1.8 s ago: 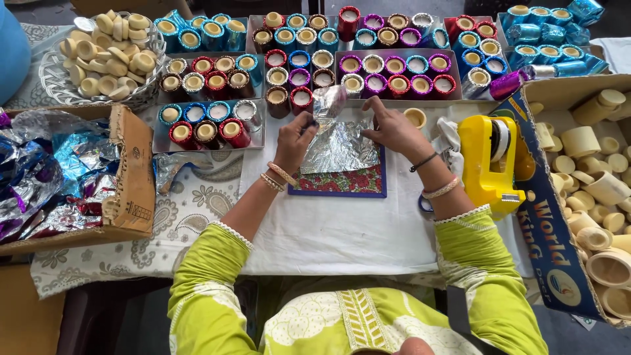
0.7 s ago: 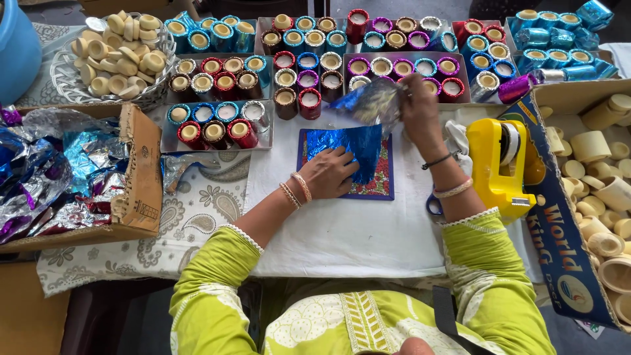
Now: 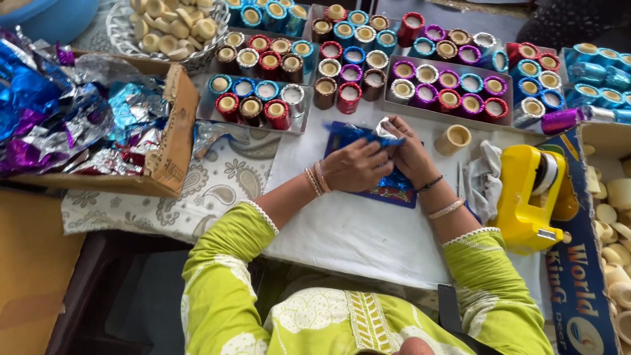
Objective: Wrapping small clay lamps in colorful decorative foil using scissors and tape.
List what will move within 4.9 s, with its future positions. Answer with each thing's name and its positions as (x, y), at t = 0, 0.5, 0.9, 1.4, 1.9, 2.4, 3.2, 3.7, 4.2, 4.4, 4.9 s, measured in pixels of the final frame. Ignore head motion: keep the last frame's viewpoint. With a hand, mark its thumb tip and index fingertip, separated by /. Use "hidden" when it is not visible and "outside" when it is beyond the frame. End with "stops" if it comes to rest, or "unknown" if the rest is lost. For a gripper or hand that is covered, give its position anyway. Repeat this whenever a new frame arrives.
blue and silver foil sheet: (392, 179) (392, 179) (392, 179) (392, 179) (392, 179) (392, 179) (392, 179) (392, 179) (392, 179) (392, 179) (401, 150)
blue and silver foil offcut: (365, 134) (381, 139) (328, 132) (225, 136) (230, 134) (231, 135) (222, 136) stops
left hand: (380, 172)/(385, 164) (365, 153)/(382, 114) (313, 130)/(315, 125) (239, 152)/(221, 126) (251, 138)/(212, 130) (252, 142)/(218, 126) (253, 151)/(219, 138) (243, 158)/(209, 141) (238, 158)/(205, 151) (265, 168)/(259, 171) (374, 153)/(378, 123)
right hand: (389, 122)/(384, 120) (380, 136)/(376, 128) (375, 135)/(370, 130) (373, 135)/(368, 134) (372, 138)/(368, 134) (373, 138)/(368, 135) (373, 137)/(369, 134) (374, 137)/(370, 134) (377, 137)/(372, 134) (386, 130)/(383, 126) (401, 135)/(406, 119)

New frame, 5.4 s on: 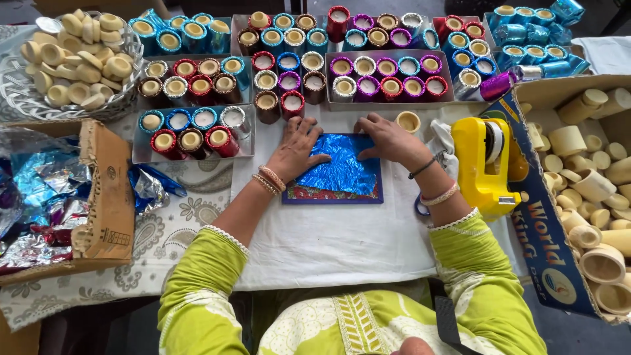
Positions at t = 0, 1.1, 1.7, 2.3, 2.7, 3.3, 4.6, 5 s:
blue and silver foil sheet: (340, 164) (339, 172) (346, 169) (330, 183) (335, 180) (329, 184) (327, 175) (331, 168)
small beige cylindrical lamp: (407, 122) (407, 122) (403, 127) (334, 157) (333, 161) (340, 163) (324, 137) (329, 146)
left hand: (330, 160)/(322, 131) (332, 185)/(317, 177) (344, 173)/(335, 140) (321, 136)/(320, 130) (336, 169)/(331, 140) (345, 176)/(344, 142) (333, 140)/(321, 120) (336, 158)/(326, 132)
right hand: (359, 155)/(359, 131) (375, 166)/(362, 165) (402, 143)/(399, 107) (333, 174)/(332, 142) (350, 140)/(350, 126) (345, 143)/(343, 123) (346, 164)/(343, 143) (356, 160)/(359, 149)

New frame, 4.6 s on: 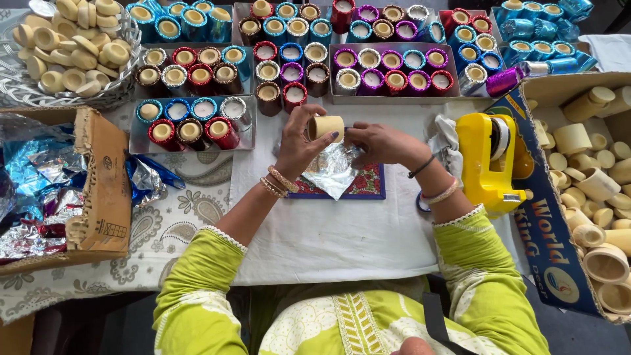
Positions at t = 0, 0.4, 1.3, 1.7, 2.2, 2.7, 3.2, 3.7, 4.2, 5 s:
small beige cylindrical lamp: (326, 129) (331, 139) (333, 146) (335, 145) (336, 146) (339, 151) stops
left hand: (336, 133)/(324, 112) (338, 151)/(329, 125) (331, 162)/(326, 133) (335, 157)/(325, 133) (337, 158)/(329, 129) (336, 164)/(326, 142) (333, 166)/(337, 143) (334, 161)/(335, 133) (329, 159)/(324, 133) (324, 145)/(321, 139)
right hand: (348, 158)/(346, 137) (358, 154)/(361, 143) (340, 129)/(341, 103) (343, 128)/(338, 123) (351, 146)/(346, 136) (352, 154)/(352, 143) (352, 153)/(353, 143) (347, 154)/(350, 144) (333, 144)/(336, 138) (333, 136)/(336, 134)

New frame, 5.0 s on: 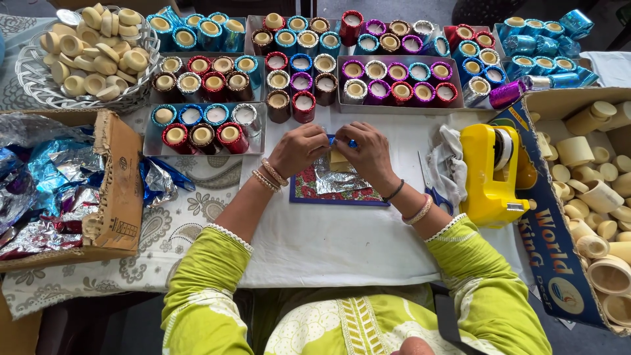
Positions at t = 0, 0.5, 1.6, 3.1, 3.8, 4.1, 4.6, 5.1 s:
blue and silver foil sheet: (340, 171) (340, 170) (344, 168) (345, 164) (343, 165) (347, 164) (350, 162) (351, 148)
left hand: (329, 150)/(325, 144) (330, 152)/(325, 146) (332, 155)/(328, 151) (346, 159)/(339, 147) (345, 160)/(343, 144) (345, 159)/(343, 147) (343, 158)/(342, 141) (342, 158)/(345, 141)
right hand: (338, 141)/(340, 139) (339, 138)/(343, 137) (361, 117)/(361, 119) (354, 143)/(357, 137) (353, 166)/(351, 153) (359, 160)/(365, 155) (382, 174)/(371, 158) (370, 165)/(361, 155)

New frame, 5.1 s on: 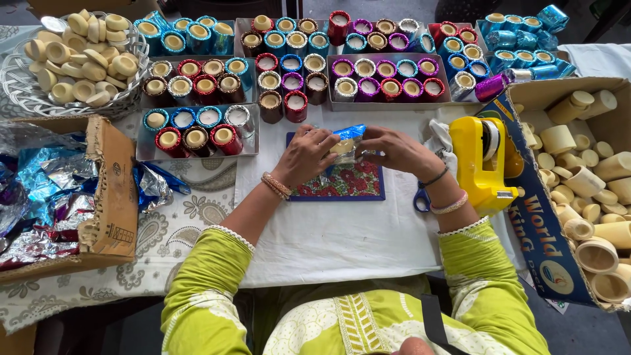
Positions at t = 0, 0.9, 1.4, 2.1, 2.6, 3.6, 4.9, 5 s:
piece of clear tape: hidden hidden hidden hidden hidden hidden (498, 181) (497, 167)
left hand: (336, 156)/(338, 139) (344, 162)/(336, 147) (338, 150)/(334, 147) (338, 153)/(342, 145) (342, 171)/(342, 152) (335, 158)/(337, 144) stops
right hand: (364, 162)/(355, 152) (352, 153)/(352, 143) (349, 147)/(353, 140) (349, 149)/(349, 140) (355, 147)/(353, 138) (358, 138)/(356, 130) (499, 183)/(505, 181) (503, 181)/(507, 179)

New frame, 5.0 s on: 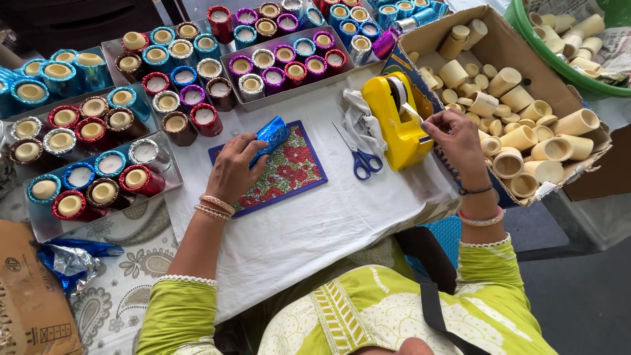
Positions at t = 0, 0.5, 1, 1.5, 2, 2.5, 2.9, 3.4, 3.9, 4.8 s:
piece of clear tape: (414, 115) (428, 137) (429, 142) (376, 138) (325, 135) (274, 131) (271, 131) (267, 133) hidden hidden
left hand: (265, 156)/(262, 145) (265, 157)/(262, 144) (265, 157)/(262, 143) (262, 157)/(258, 143) (266, 158)/(261, 145) (266, 158)/(262, 144) (266, 158)/(262, 144) (267, 159)/(263, 144) (259, 155)/(252, 143) (256, 156)/(248, 147)
right hand: (423, 126)/(426, 124) (432, 136)/(435, 136) (433, 145)/(434, 145) (420, 159)/(422, 161) (306, 140)/(308, 140) (274, 132)/(277, 131) (273, 132)/(272, 125) (279, 137)/(270, 131) (278, 139)/(268, 132) (407, 105)/(410, 102)

